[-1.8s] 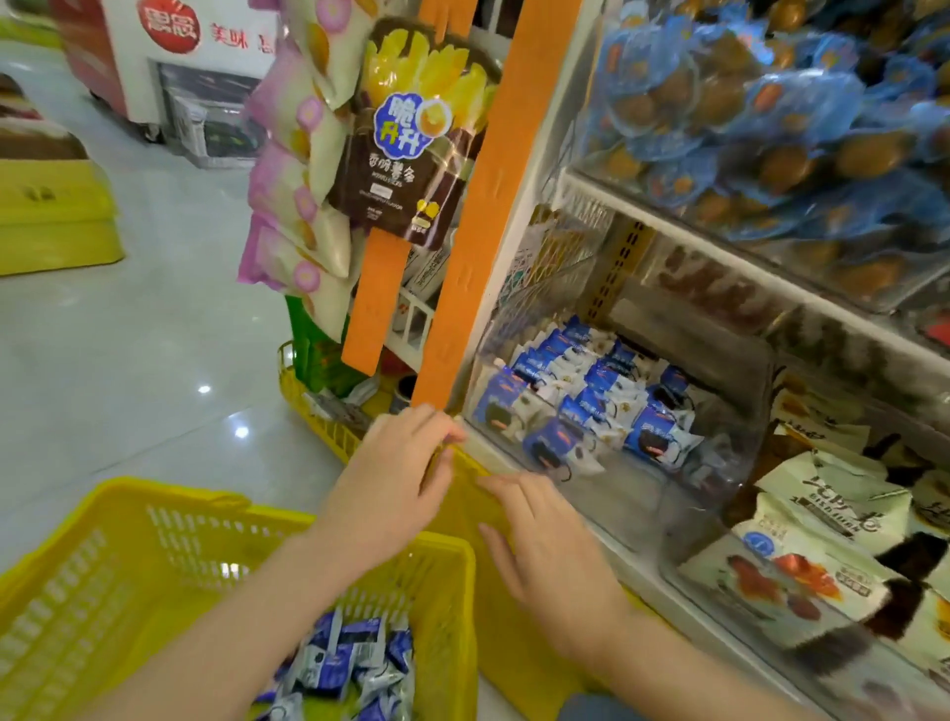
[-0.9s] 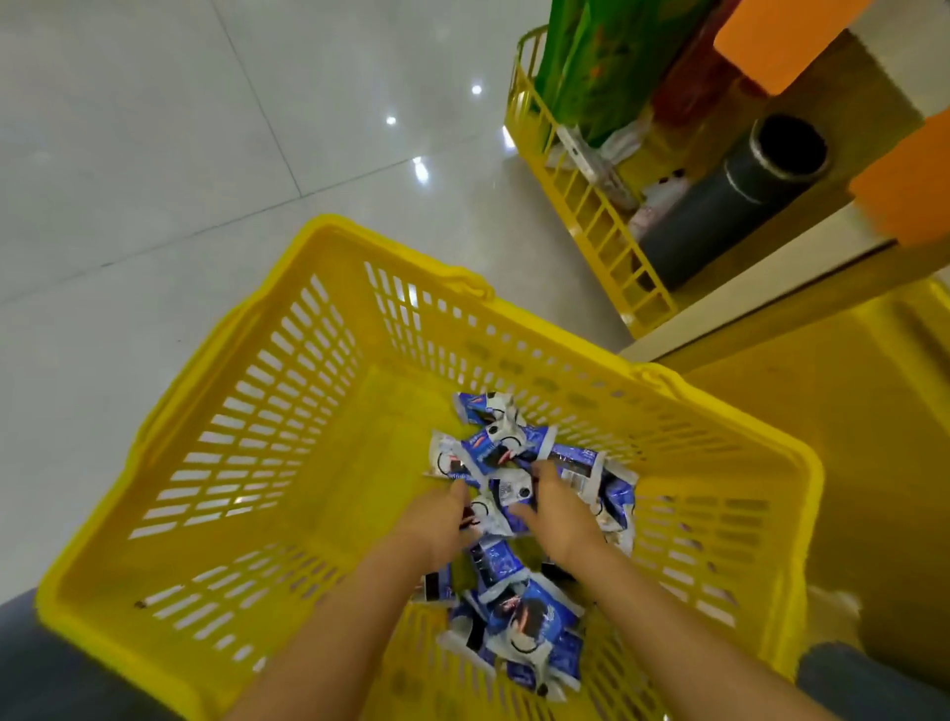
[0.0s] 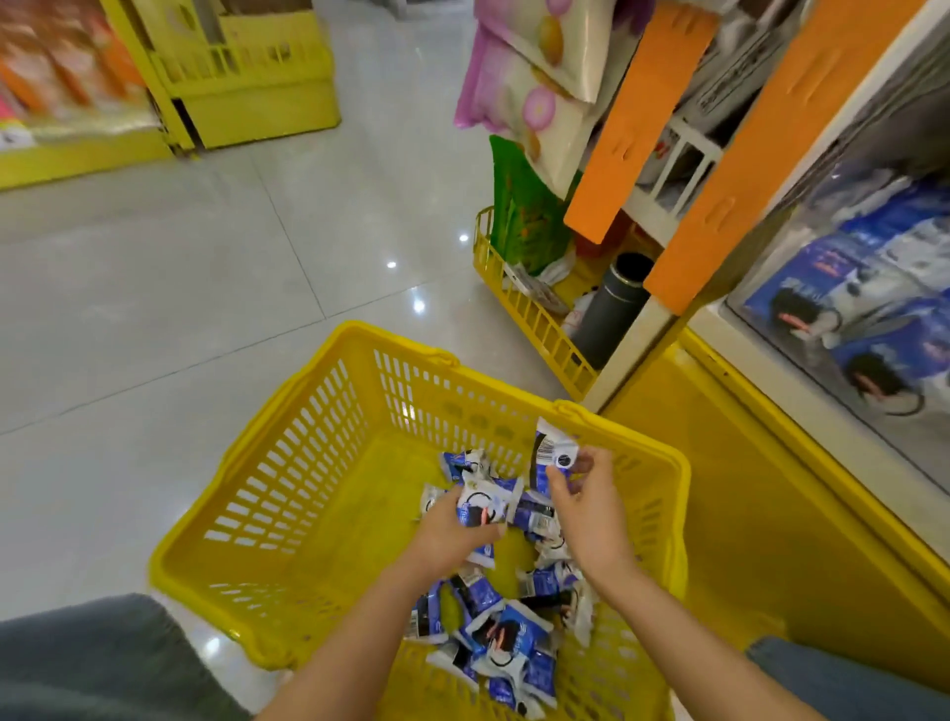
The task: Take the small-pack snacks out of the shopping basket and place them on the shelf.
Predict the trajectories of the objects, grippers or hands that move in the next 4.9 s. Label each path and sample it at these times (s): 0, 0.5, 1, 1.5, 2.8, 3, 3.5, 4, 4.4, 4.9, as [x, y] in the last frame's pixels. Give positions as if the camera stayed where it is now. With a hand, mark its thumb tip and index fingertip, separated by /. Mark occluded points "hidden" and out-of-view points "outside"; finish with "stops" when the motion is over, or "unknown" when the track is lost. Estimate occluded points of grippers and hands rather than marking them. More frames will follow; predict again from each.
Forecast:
blue-white mini Oreo packet: [552, 453] [610, 485] [735, 492] [841, 356] outside outside outside outside outside hidden
blue-white mini Oreo packet: [482, 510] [561, 458] [638, 462] [676, 370] [807, 329] [798, 328] [808, 335] [926, 373] [931, 442] outside
left hand: [505, 524]/[471, 488] [579, 443]/[585, 439] [684, 426]/[687, 424] [729, 339]/[695, 324] [826, 319]/[796, 278] [819, 319]/[782, 278] [826, 332]/[783, 292] [922, 392]/outside [921, 392]/[930, 377] outside
right hand: [547, 462]/[564, 451] [594, 503]/[595, 463] [709, 502]/[708, 466] [823, 355]/[784, 325] outside outside outside [934, 325]/[913, 311] outside outside

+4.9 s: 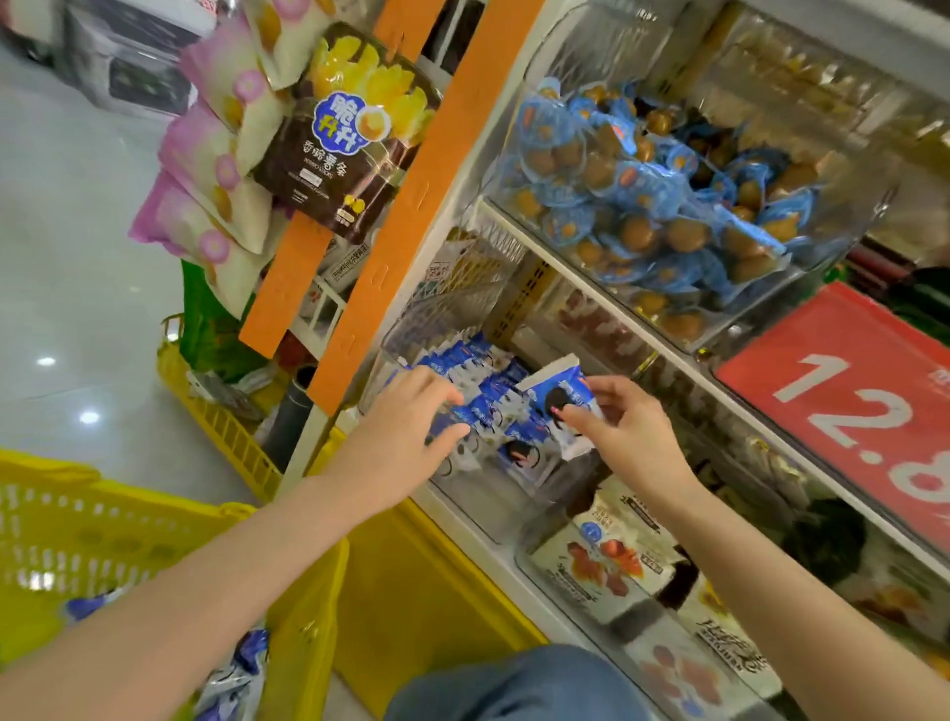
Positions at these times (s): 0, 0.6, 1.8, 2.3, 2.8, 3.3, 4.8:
blue-white mini Oreo packet: [561, 401] [518, 449] [514, 465] hidden hidden hidden hidden
blue-white mini Oreo packet: hidden hidden [206, 643] [206, 643] [180, 666] [162, 680] [355, 453]
blue-white mini Oreo packet: hidden hidden hidden [55, 685] [44, 707] [68, 717] [315, 506]
left hand: [472, 416]/[467, 397] [471, 419]/[463, 420] [268, 522]/[281, 500] [45, 672]/[39, 637] [128, 680]/[126, 647] [78, 714]/[49, 702] [340, 438]/[345, 430]
right hand: [561, 399]/[574, 379] [515, 461]/[524, 447] [313, 542]/[320, 507] [205, 655]/[215, 617] [167, 680]/[205, 642] [153, 704]/[175, 692] [390, 428]/[370, 424]

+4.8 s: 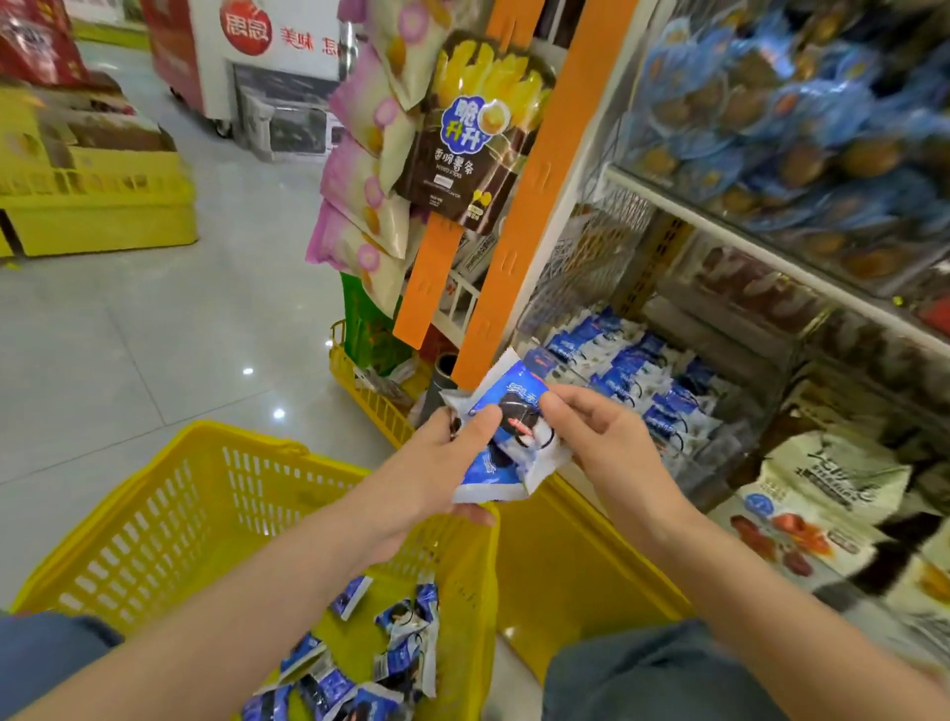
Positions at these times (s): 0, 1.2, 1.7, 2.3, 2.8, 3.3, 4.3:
blue-white mini Oreo packet: [517, 416] [651, 420] [687, 390] [687, 390] hidden hidden hidden
blue-white mini Oreo packet: [482, 465] [544, 414] [558, 455] [571, 461] [673, 397] [673, 430] [645, 463]
left hand: [496, 408]/[497, 402] [566, 404]/[561, 382] [571, 463]/[581, 430] [575, 451]/[583, 439] [638, 389]/[641, 371] [622, 396]/[615, 404] [451, 444]/[463, 437]
right hand: [540, 397]/[521, 394] [640, 374]/[638, 366] [576, 414]/[575, 415] [578, 467]/[573, 429] [679, 391]/[681, 372] [677, 426]/[669, 413] [463, 510]/[461, 486]

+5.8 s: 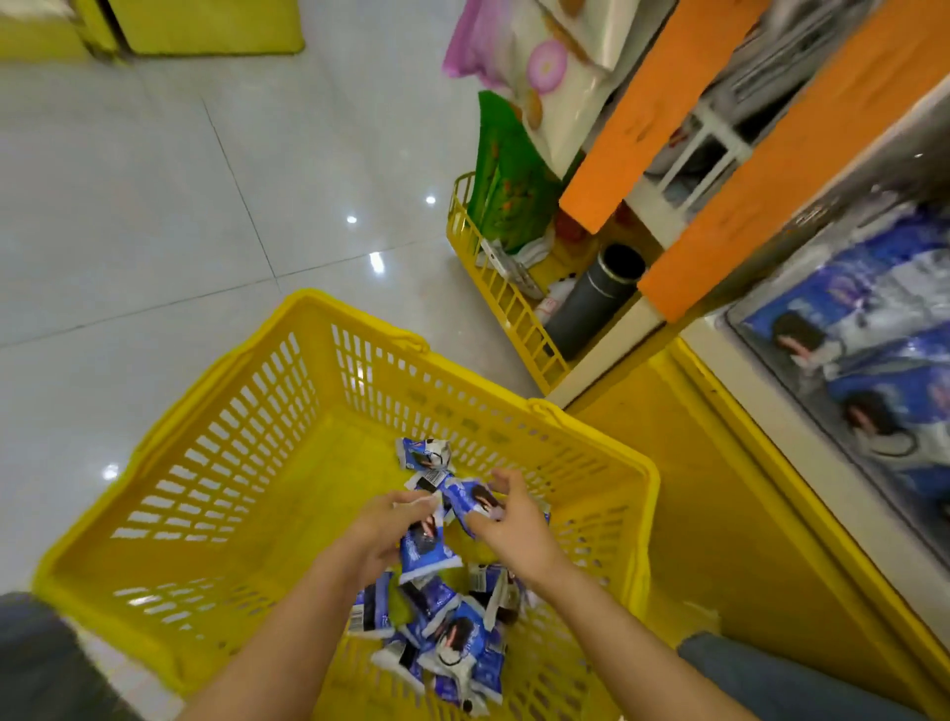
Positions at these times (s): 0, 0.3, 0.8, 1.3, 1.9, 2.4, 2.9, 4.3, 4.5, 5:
blue-white mini Oreo packet: [472, 502] [507, 510] [650, 466] outside outside outside hidden outside outside outside
blue-white mini Oreo packet: [425, 541] [470, 583] outside outside outside outside outside outside outside outside
left hand: [441, 500]/[437, 504] [485, 478]/[487, 488] [602, 369]/[614, 397] [755, 343]/[749, 315] [818, 252]/[827, 225] [811, 254]/[811, 235] [806, 296]/[827, 280] outside/[901, 321] outside/[891, 327] outside/[908, 324]
right hand: [462, 508]/[490, 466] [484, 532]/[503, 474] [653, 476]/[631, 437] outside outside outside [888, 256]/[893, 206] outside outside [929, 234]/outside

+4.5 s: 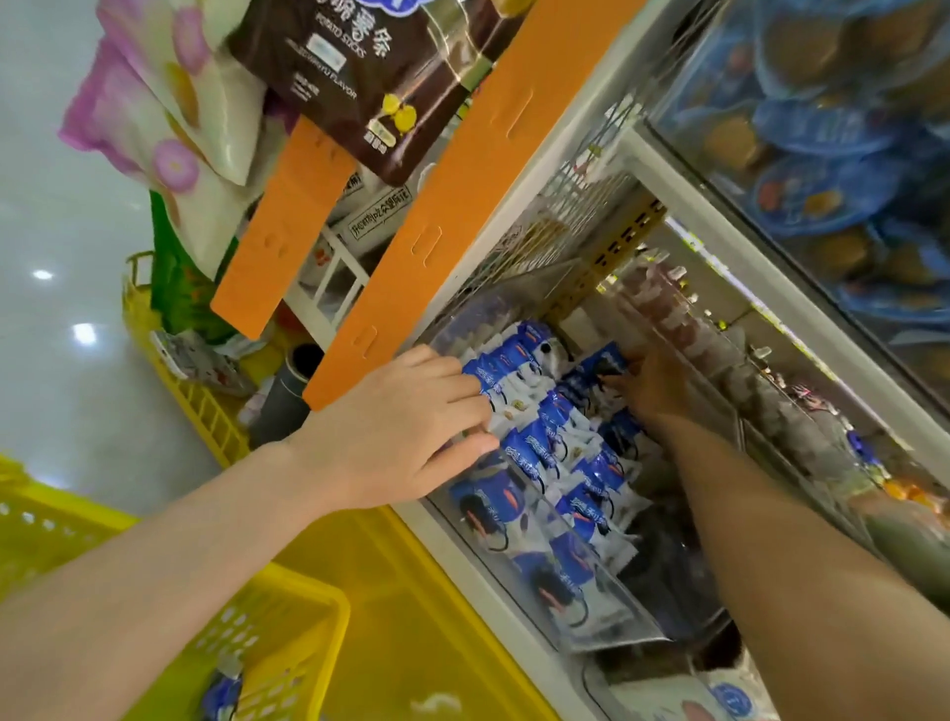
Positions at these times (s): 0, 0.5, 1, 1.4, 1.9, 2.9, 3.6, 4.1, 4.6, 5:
blue-white mini Oreo packet: [540, 345] [534, 339] [545, 331] [551, 329] stops
blue-white mini Oreo packet: [600, 372] [585, 378] [567, 385] [567, 385] [601, 387] [591, 390] [586, 401] stops
blue-white mini Oreo packet: hidden hidden hidden hidden hidden hidden outside outside outside [52, 717]
left hand: [504, 427]/[475, 440] [504, 428]/[483, 437] [500, 427]/[480, 436] [501, 429]/[480, 434] [503, 428]/[481, 439] [499, 434]/[504, 414] [162, 579]/[174, 570] outside outside outside
right hand: [602, 376]/[615, 357] [526, 349]/[547, 340] [548, 318]/[552, 307] [551, 325]/[563, 310] [625, 375]/[647, 365] [607, 351]/[631, 314] [267, 633]/[271, 594] outside outside outside/[66, 712]

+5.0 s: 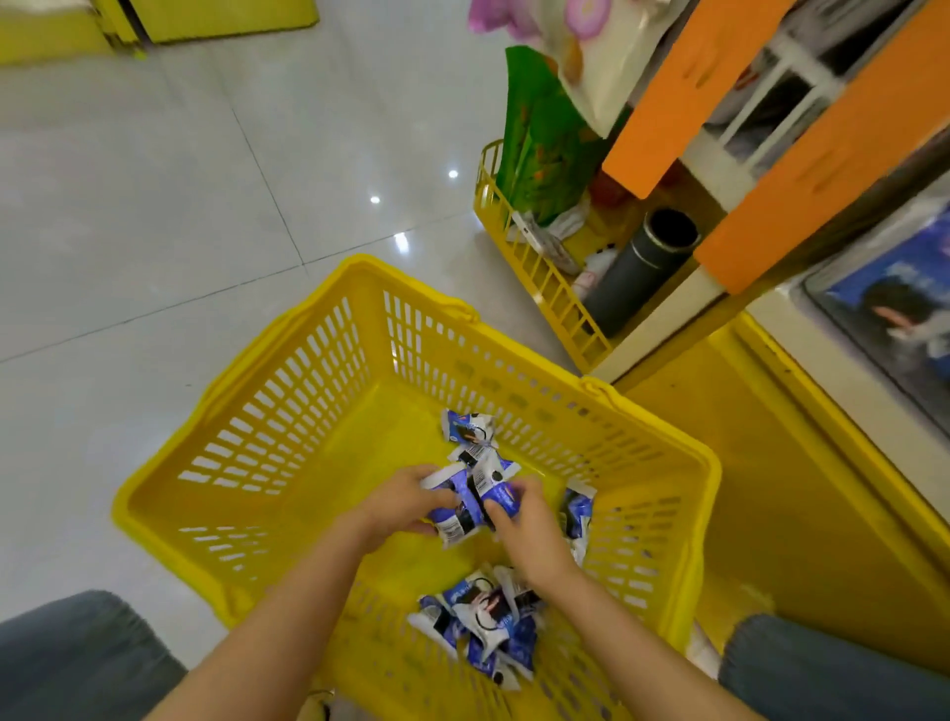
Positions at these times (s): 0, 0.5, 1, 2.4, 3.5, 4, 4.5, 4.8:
blue-white mini Oreo packet: [497, 483] [540, 488] [694, 446] outside outside outside stops
blue-white mini Oreo packet: [465, 486] [504, 496] [655, 501] outside outside outside outside outside
blue-white mini Oreo packet: [450, 507] [491, 497] [631, 452] outside outside [923, 292] outside outside
left hand: [463, 496]/[449, 478] [523, 437]/[545, 458] [684, 472]/[660, 411] outside outside outside outside outside
right hand: [489, 495]/[501, 483] [532, 506]/[553, 447] [709, 433]/[705, 435] outside outside outside outside outside

